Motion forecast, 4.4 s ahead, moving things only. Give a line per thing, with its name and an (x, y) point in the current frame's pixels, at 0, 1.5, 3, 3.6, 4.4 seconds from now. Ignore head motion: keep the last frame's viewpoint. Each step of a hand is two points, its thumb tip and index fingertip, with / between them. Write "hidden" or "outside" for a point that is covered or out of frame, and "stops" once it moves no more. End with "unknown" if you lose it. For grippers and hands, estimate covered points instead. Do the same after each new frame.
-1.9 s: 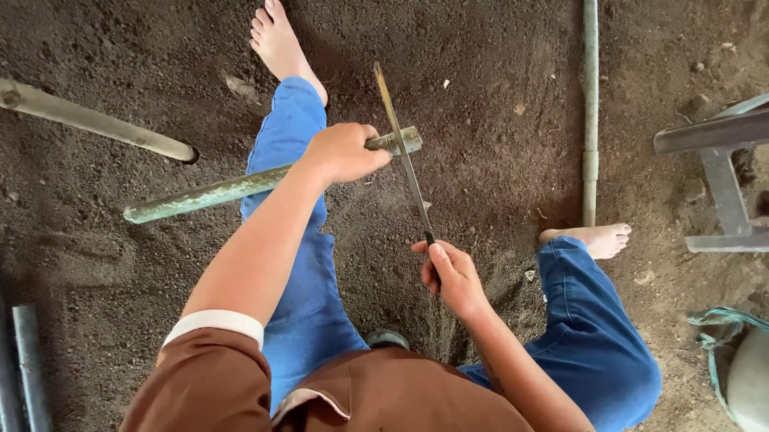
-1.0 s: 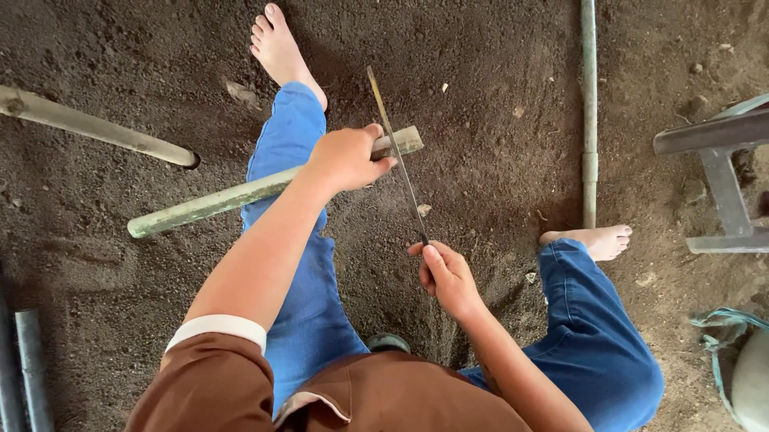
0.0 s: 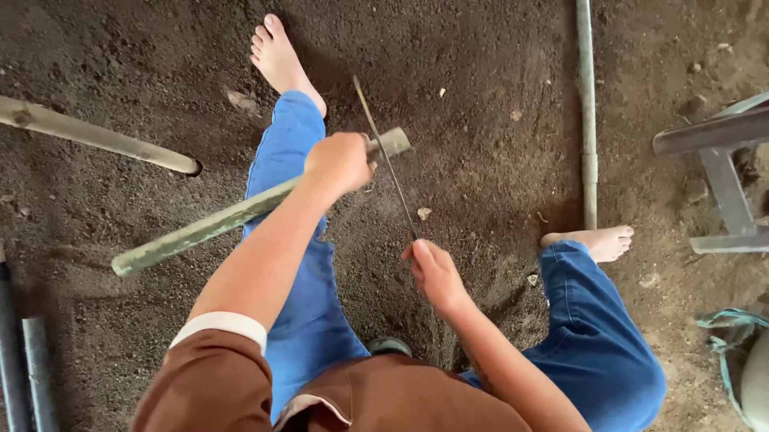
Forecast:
green mottled pipe: (262, 203) (276, 201) (259, 185) (275, 182) (273, 188)
saw blade with black handle: (387, 162) (398, 137) (383, 142) (392, 125) (394, 127)
left hand: (368, 167)/(362, 164) (389, 181)/(381, 174) (369, 149)/(368, 148) (386, 171)/(377, 169) (385, 167)/(374, 170)
right hand: (420, 238)/(403, 257) (422, 213)/(404, 231) (408, 219)/(399, 237) (415, 203)/(401, 222) (411, 208)/(400, 226)

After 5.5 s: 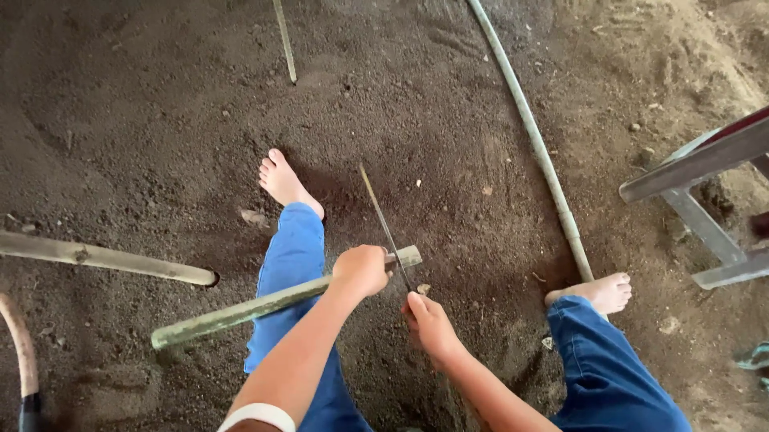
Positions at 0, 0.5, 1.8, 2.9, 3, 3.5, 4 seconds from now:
saw blade with black handle: (387, 233) (379, 247) (383, 248) (382, 246) (388, 235) (383, 248) (383, 254)
left hand: (376, 269)/(373, 273) (371, 259)/(365, 265) (371, 260)/(367, 262) (366, 259)/(361, 261) (378, 266)/(372, 268) (372, 253)/(362, 253) (364, 251)/(353, 253)
right hand: (412, 299)/(404, 317) (409, 312)/(404, 331) (412, 313)/(408, 332) (412, 315)/(406, 334) (412, 305)/(406, 324) (413, 319)/(406, 339) (419, 325)/(412, 346)

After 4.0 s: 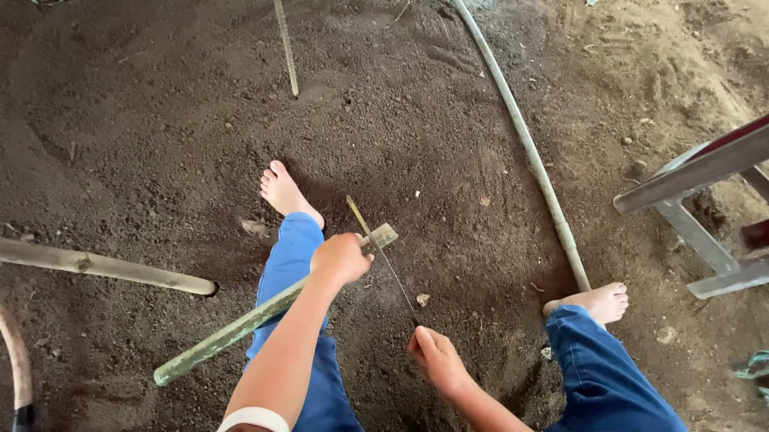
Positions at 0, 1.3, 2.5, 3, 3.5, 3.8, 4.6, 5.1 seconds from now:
green mottled pipe: (276, 305) (284, 301) (293, 297) (281, 298) (295, 294) (283, 296) stops
saw blade with black handle: (383, 260) (388, 256) (387, 233) (380, 243) (390, 231) (383, 242) stops
left hand: (364, 257)/(353, 260) (372, 267)/(369, 271) (376, 267)/(374, 270) (374, 261)/(370, 263) (377, 270)/(377, 273) (372, 259)/(367, 262) (377, 257)/(366, 255) (387, 261)/(376, 253)
right hand: (419, 331)/(412, 353) (417, 320)/(413, 345) (413, 298)/(408, 320) (413, 309)/(409, 329) (416, 299)/(410, 324) (413, 309)/(408, 332) (414, 310)/(409, 332) (419, 305)/(412, 328)

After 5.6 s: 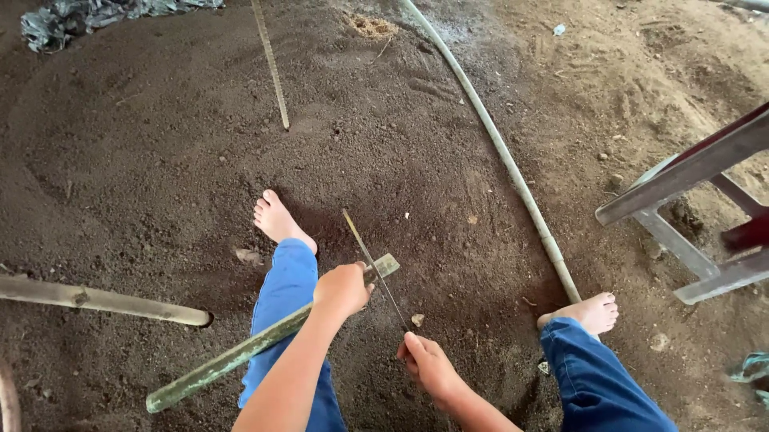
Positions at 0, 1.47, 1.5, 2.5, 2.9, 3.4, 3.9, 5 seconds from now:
left hand: (366, 284)/(358, 282) (366, 285)/(357, 281) (366, 285)/(357, 282) (366, 308)/(370, 308) (359, 295)/(356, 295) (359, 290)/(354, 290) (355, 300)/(358, 300) (356, 290)/(349, 290)

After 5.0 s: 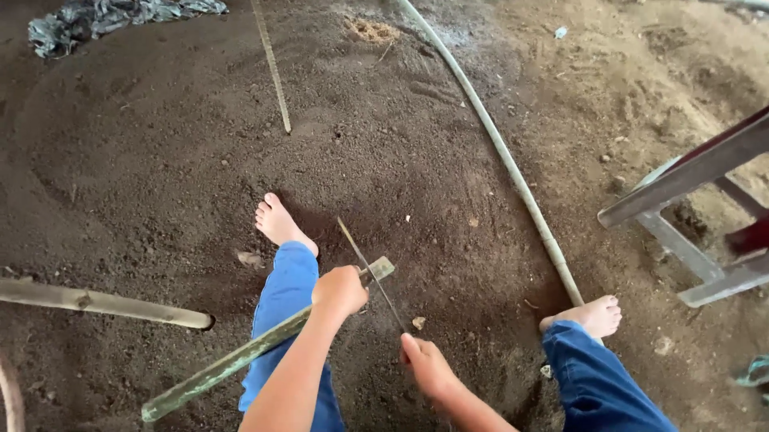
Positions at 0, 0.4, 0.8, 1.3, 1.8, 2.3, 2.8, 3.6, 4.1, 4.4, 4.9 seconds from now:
green mottled pipe: (268, 340) (264, 340) (270, 335) (269, 339) (286, 331) (288, 334) (268, 331) (253, 343) (261, 346) (255, 343) (254, 348)
saw blade with black handle: (373, 276) (370, 279) (371, 269) (371, 272) (381, 266) (383, 267) (371, 281) (361, 282) (365, 278) (362, 278) (355, 276)
left hand: (356, 292)/(350, 291) (353, 289)/(348, 291) (356, 295)/(356, 294) (358, 289)/(351, 287) (364, 304)/(368, 302) (368, 303)/(369, 301) (349, 287)/(345, 286) (342, 292)/(339, 295) (347, 293)/(340, 294) (341, 291)/(338, 292) (346, 285)/(338, 284)
right hand: (405, 340)/(405, 368) (405, 338)/(405, 365) (404, 329)/(402, 355) (407, 333)/(406, 361) (407, 328)/(405, 355) (408, 325)/(406, 351) (407, 344)/(410, 373) (396, 337)/(399, 365) (400, 338)/(400, 367) (397, 338)/(401, 363) (397, 328)/(400, 353)

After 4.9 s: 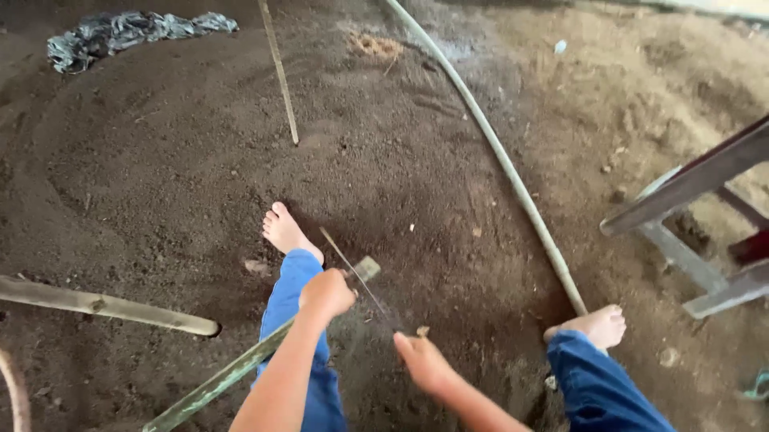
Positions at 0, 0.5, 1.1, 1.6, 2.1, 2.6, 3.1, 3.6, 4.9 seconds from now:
green mottled pipe: (261, 352) (265, 347) (269, 353) (296, 350) (287, 337) (290, 329) (274, 342) (255, 382) outside
saw blade with black handle: (361, 281) (368, 285) (371, 284) (384, 274) (382, 266) (395, 271) (442, 295) (470, 312) (497, 329)
left hand: (352, 291)/(344, 289) (354, 293)/(346, 295) (351, 295)/(345, 298) (377, 314)/(376, 317) (394, 317)/(371, 311) (398, 305)/(377, 301) (375, 294)/(367, 291) (366, 313)/(358, 300) (351, 378)/(335, 366)
right hand: (402, 333)/(405, 359) (407, 340)/(409, 369) (410, 343)/(412, 370) (416, 321)/(417, 347) (415, 331)/(412, 355) (430, 334)/(426, 358) (473, 354)/(470, 377) (489, 380)/(483, 390) (521, 399)/(514, 386)

